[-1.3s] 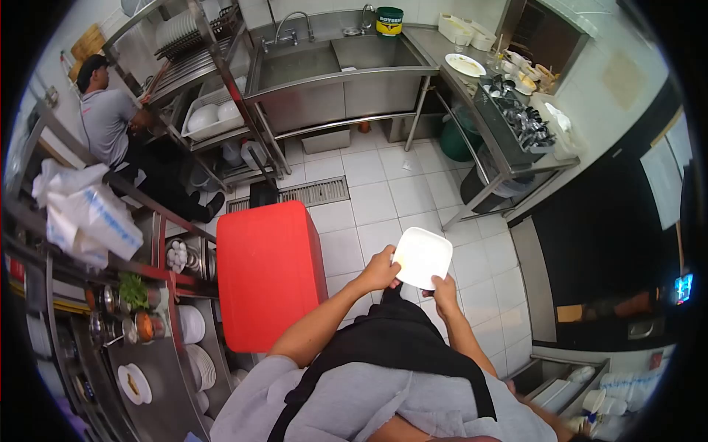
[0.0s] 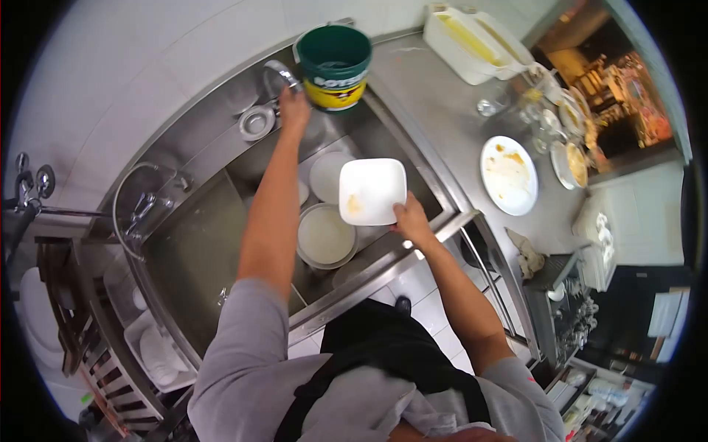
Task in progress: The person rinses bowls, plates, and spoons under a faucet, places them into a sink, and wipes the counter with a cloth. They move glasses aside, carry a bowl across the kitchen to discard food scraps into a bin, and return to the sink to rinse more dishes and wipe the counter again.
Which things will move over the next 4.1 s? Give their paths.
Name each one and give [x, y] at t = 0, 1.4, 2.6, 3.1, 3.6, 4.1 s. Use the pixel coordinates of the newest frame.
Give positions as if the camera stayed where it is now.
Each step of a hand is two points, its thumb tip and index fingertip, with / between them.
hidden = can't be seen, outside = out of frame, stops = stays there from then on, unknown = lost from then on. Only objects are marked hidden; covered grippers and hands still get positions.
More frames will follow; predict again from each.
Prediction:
square white dish: [373, 191] [286, 187] [279, 194] stops
short clear glass: [486, 107] [486, 107] [490, 100] [469, 101] [494, 92] [494, 92]
short clear glass with water: hidden hidden [528, 103] [528, 103] [537, 102] [520, 86]
left hand: [301, 88]/[294, 88] [285, 199]/[288, 197] [314, 142]/[324, 142] [314, 127]/[326, 128] [324, 155]/[327, 158] [473, 117]/[471, 114]
right hand: [400, 202]/[401, 196] [317, 164]/[316, 168] [486, 101]/[500, 94] [471, 95]/[479, 97] [516, 98]/[527, 91] [515, 90]/[514, 91]

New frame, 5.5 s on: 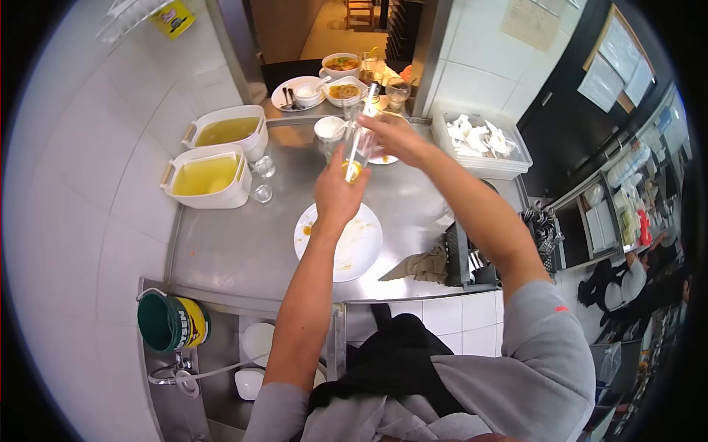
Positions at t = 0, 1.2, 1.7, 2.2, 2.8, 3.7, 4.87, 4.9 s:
tall clear glass: [357, 152] [462, 94] [401, 128] [286, 134] [274, 142] stops
clear glass mug: [336, 159] [336, 159] [336, 159] [336, 159] [336, 159] [300, 162] stops
metal spoon: [375, 127] [375, 127] [375, 127] [375, 127] [375, 127] [375, 127] [318, 159] [316, 160]
white drinking straw: [361, 130] [490, 119] stops
left hand: [366, 171]/[341, 145] [475, 92]/[483, 81] [409, 165]/[384, 138] [295, 313]/[283, 303] [298, 263]/[289, 254] [315, 159]/[286, 151] [225, 359]/[226, 355] [222, 361]/[222, 356]
right hand: [361, 122]/[365, 130] [525, 146]/[524, 144] [422, 114]/[418, 122] [283, 131]/[291, 127] [298, 127]/[296, 111] [400, 117]/[389, 118] [357, 139]/[352, 135] [337, 160]/[333, 157]

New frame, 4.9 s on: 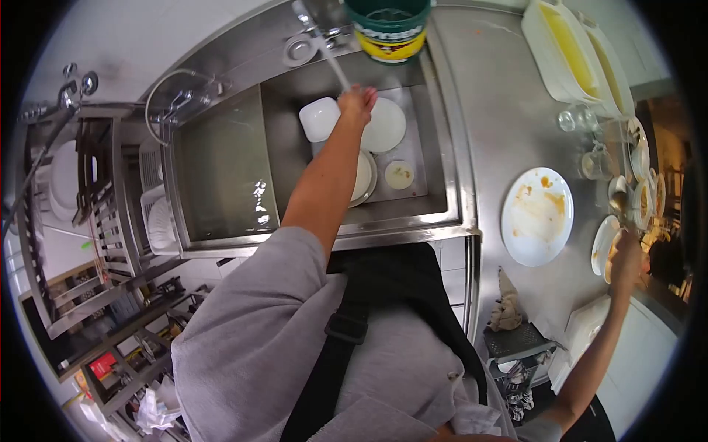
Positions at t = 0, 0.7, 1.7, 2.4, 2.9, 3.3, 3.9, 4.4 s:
metal spoon: [619, 208] [358, 118] [367, 117] hidden hidden hidden [564, 48] [603, 69]
left hand: [354, 86]/[359, 85] [349, 101]/[352, 104] [358, 106]/[366, 108] [341, 110]/[342, 118] [349, 97]/[353, 106] [358, 118]/[364, 125] [354, 73]/[363, 81] [328, 101]/[338, 111]
right hand: [621, 235]/[620, 226] [352, 111]/[348, 115] [371, 131]/[374, 132] [338, 94]/[337, 87] [342, 100]/[345, 97] [338, 95]/[340, 96] [571, 66]/[569, 61] [610, 76]/[609, 74]

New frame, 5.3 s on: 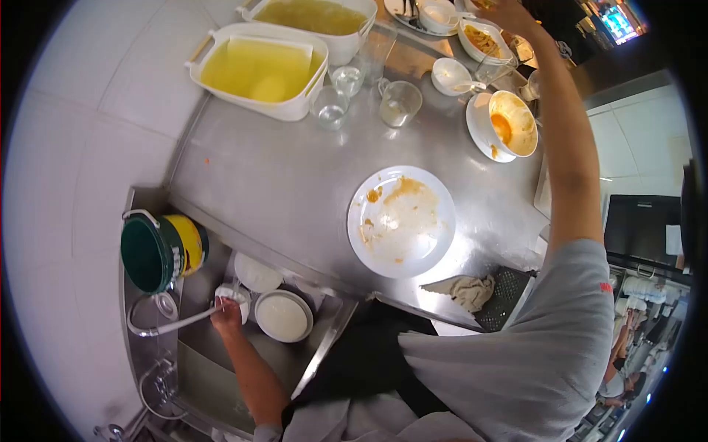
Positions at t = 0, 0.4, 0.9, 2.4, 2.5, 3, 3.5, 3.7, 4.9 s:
tall clear drinking glass: [494, 69] [506, 54] [448, 22] [381, 41] stops
small white bowl: [451, 76] [451, 76] [451, 76] [422, 113] [421, 112] [410, 186] [208, 302] [196, 317] [300, 285]
white ceramic soup spoon: [468, 85] [468, 85] [468, 85] hidden hidden [467, 164] [272, 344] [252, 305] [207, 281]
left hand: [213, 301]/[215, 295] [240, 292]/[242, 290] [392, 160]/[374, 133] [414, 110]/[412, 112] [427, 114]/[415, 111] [392, 193]/[386, 169] [212, 304]/[207, 296] [196, 320]/[185, 308] [302, 285]/[292, 280]
right hand: [477, 14]/[483, 4] [491, 64]/[498, 45] [449, 19]/outside [428, 122]/[428, 105] [428, 120]/[437, 98] [475, 184]/[481, 157] [287, 342]/[266, 332] [251, 299]/[243, 292] [216, 274]/[222, 269]

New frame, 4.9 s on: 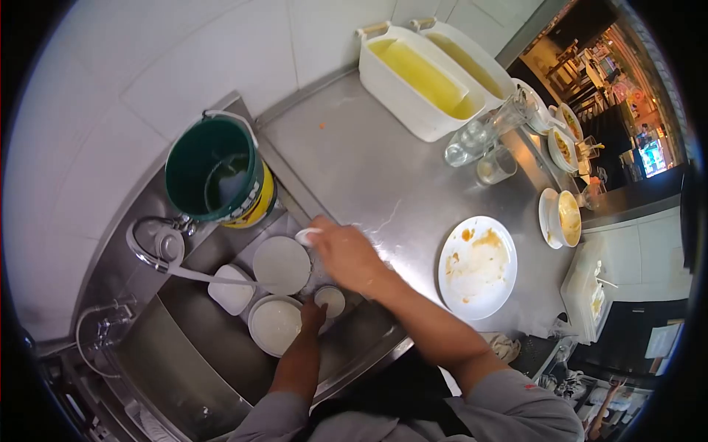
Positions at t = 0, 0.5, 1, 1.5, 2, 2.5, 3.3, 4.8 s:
white ceramic soup spoon: [309, 236] [427, 78] hidden hidden hidden hidden hidden hidden
sauce-stained white bowl: [568, 219] [568, 219] [568, 219] [568, 219] [568, 219] [569, 215] [341, 296] [258, 301]
left hand: [325, 302]/[314, 293] [236, 265]/[238, 264] [217, 261]/[221, 260] [271, 268]/[267, 263] [453, 232]/[453, 222] [550, 221]/[546, 211] [317, 321]/[307, 292] [247, 319]/[237, 308]
right hand: [315, 235]/[319, 235] [442, 80]/[437, 79] [424, 93]/[424, 96] [518, 129]/[516, 117] [559, 189]/[571, 189] [566, 235]/[563, 233] [386, 284]/[374, 255] [277, 290]/[280, 286]

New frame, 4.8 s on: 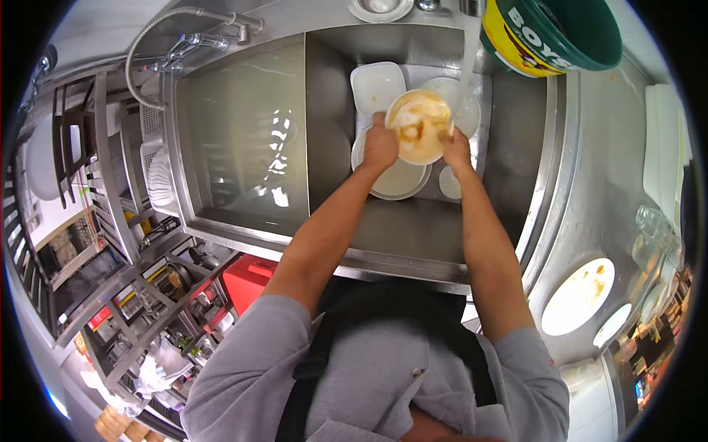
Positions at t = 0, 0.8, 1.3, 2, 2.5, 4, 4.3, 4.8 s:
sauce-stained white bowl: [419, 127] [389, 161] [390, 165] [430, 112] [432, 90] [441, 91] stops
round white dish: [454, 107] [446, 112] [460, 133] [463, 142] [462, 142] [479, 156] stops
left hand: [388, 133]/[385, 113] [364, 166]/[364, 156] [364, 168]/[364, 156] [413, 129]/[414, 117] [426, 104]/[421, 93] [464, 132]/[460, 134] [604, 302]/[602, 298] [612, 322]/[612, 313]
right hand: [440, 133]/[441, 131] [464, 134]/[466, 136] [474, 164]/[474, 162] [468, 171]/[475, 172] [469, 173]/[477, 175] [611, 330]/[616, 335] [610, 317]/[613, 313] [587, 397]/[586, 397]

